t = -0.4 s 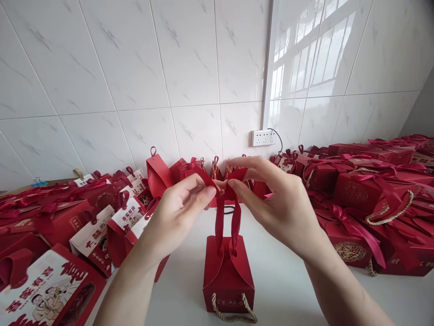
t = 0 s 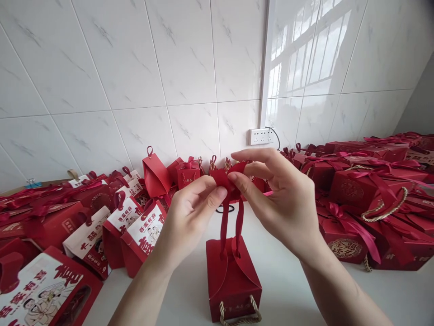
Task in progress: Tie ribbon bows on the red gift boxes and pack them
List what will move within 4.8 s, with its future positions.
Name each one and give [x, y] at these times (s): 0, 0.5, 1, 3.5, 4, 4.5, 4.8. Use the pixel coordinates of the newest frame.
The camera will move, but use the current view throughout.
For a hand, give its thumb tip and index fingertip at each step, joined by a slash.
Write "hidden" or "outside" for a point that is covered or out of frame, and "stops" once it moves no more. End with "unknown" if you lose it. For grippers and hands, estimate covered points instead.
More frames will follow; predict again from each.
red gift box with gold rope handles: [233, 279] [242, 287] [238, 291] outside outside outside outside
red satin ribbon: [231, 188] [239, 192] [233, 193] outside outside outside outside
left hand: [227, 188]/[227, 198] [237, 195]/[249, 198] [224, 187]/[226, 193] unknown
right hand: [238, 175]/[232, 158] [244, 170]/[246, 145] [250, 168]/[250, 153] outside outside outside outside

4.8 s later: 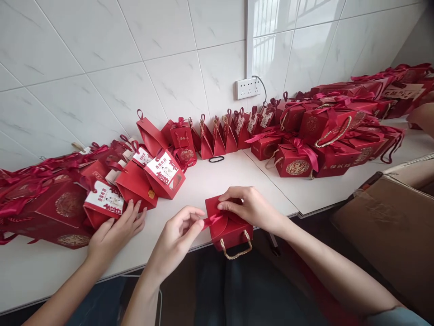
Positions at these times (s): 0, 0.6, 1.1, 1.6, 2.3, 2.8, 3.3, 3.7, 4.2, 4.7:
red gift box with gold rope handles: [229, 223] [230, 225] [229, 224] [231, 225] [230, 223] [233, 221] [237, 220] [241, 220] [236, 219] [236, 218]
red satin ribbon: [221, 215] [221, 207] [220, 209] [224, 203] [224, 203] [226, 209] [232, 208] [235, 210] [233, 208] [234, 206]
left hand: [197, 220]/[200, 219] [215, 200]/[224, 204] [217, 203]/[216, 205] [221, 202]/[227, 210] [221, 201]/[225, 209] [218, 217]/[216, 212] [216, 222]/[217, 226] [214, 220]/[216, 222] [227, 219]/[225, 202] [228, 210]/[230, 210]
right hand: [219, 203]/[218, 208] [224, 206]/[219, 209] [223, 205]/[223, 207] [226, 201]/[225, 202] [229, 210]/[228, 212] [242, 206]/[233, 208] [252, 207]/[242, 209] [259, 206]/[247, 206] [250, 205]/[263, 222] [238, 206]/[244, 214]

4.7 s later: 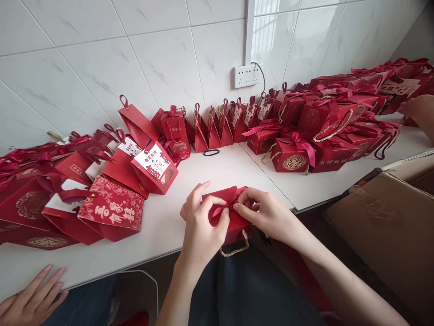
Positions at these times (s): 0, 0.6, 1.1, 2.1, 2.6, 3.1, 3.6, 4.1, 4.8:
red gift box with gold rope handles: [231, 217] [221, 216] [222, 217] [206, 220] [206, 220] [205, 221] [204, 216] [206, 221] [206, 219]
red satin ribbon: [229, 204] [219, 206] [220, 207] [203, 209] [203, 209] [198, 210] [200, 211] [202, 211] [202, 206]
left hand: [222, 208]/[224, 208] [197, 210]/[191, 234] [199, 211]/[194, 230] [163, 221]/[155, 211] [177, 216]/[168, 205] [186, 225]/[184, 250] [210, 241]/[216, 264] [172, 235]/[180, 249] [182, 205]/[177, 225]
right hand: [233, 205]/[240, 212] [233, 201]/[241, 209] [238, 199]/[244, 208] [259, 192]/[249, 196] [243, 208]/[235, 200] [208, 248]/[200, 206] [203, 238]/[198, 208] [220, 235]/[209, 191] [217, 191]/[227, 203]

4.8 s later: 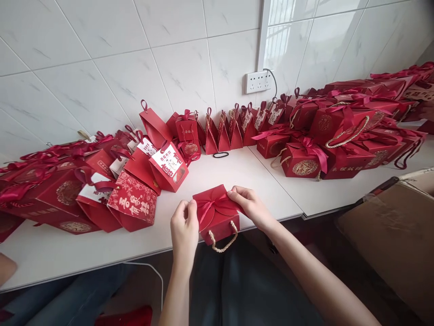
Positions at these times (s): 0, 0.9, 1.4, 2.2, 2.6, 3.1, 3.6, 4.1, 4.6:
red satin ribbon: [213, 203] [216, 204] [219, 208] [222, 207] [223, 208] [222, 209] [218, 207] stops
left hand: [194, 200]/[189, 219] [210, 196]/[212, 190] [213, 198]/[211, 199] [218, 205]/[211, 200] [219, 205]/[211, 200] [219, 204]/[212, 199] [193, 202]/[188, 208] [197, 206]/[197, 225] [195, 207]/[198, 224]
right hand: [227, 189]/[236, 202] [240, 205]/[254, 221] [207, 245]/[211, 231] [228, 235]/[222, 242] [231, 245]/[225, 253] [253, 198]/[256, 216] [231, 181]/[243, 195] [230, 191]/[241, 205] [235, 190]/[243, 205]

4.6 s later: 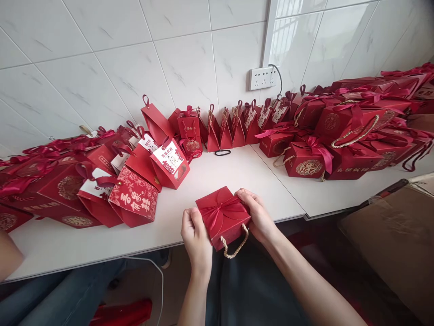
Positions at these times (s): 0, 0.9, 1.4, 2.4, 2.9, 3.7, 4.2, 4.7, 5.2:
red gift box with gold rope handles: [223, 217] [235, 203] [241, 202] [275, 199] outside outside outside outside outside
red satin ribbon: [219, 208] [234, 205] [246, 213] [273, 204] outside outside outside outside hidden
left hand: [196, 206]/[199, 223] [198, 226]/[198, 234] [247, 236]/[254, 236] [207, 196]/[206, 199] [293, 206]/[293, 201] unknown
right hand: [237, 190]/[244, 204] [242, 224]/[256, 173] [244, 231]/[279, 174] [276, 219]/[327, 174] outside unknown

